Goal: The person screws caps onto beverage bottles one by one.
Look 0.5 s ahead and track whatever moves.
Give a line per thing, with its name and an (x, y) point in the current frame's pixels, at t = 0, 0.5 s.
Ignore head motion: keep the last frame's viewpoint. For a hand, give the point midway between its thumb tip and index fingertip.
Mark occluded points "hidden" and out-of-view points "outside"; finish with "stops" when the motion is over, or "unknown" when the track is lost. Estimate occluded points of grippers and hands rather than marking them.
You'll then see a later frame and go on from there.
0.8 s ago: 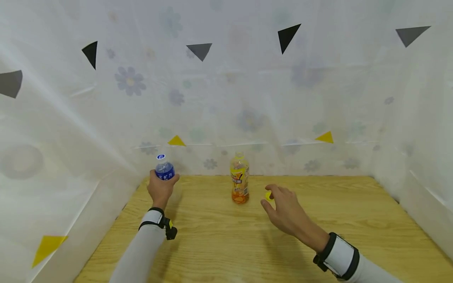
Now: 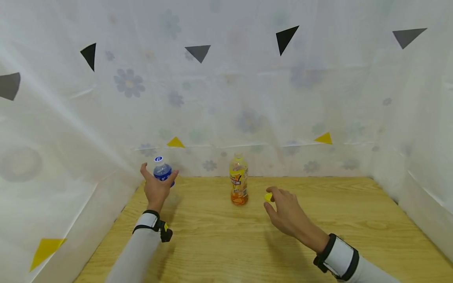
left hand: (164, 167) (171, 123)

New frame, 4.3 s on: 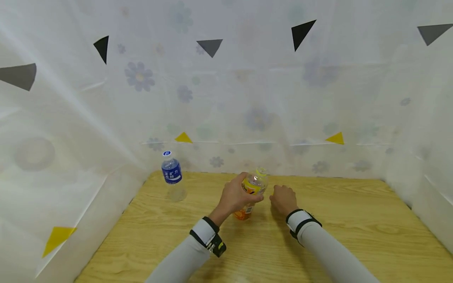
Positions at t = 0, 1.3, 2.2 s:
yellow bottle cap: hidden (278, 185) (277, 168)
right hand: (276, 196) (280, 184) (276, 169)

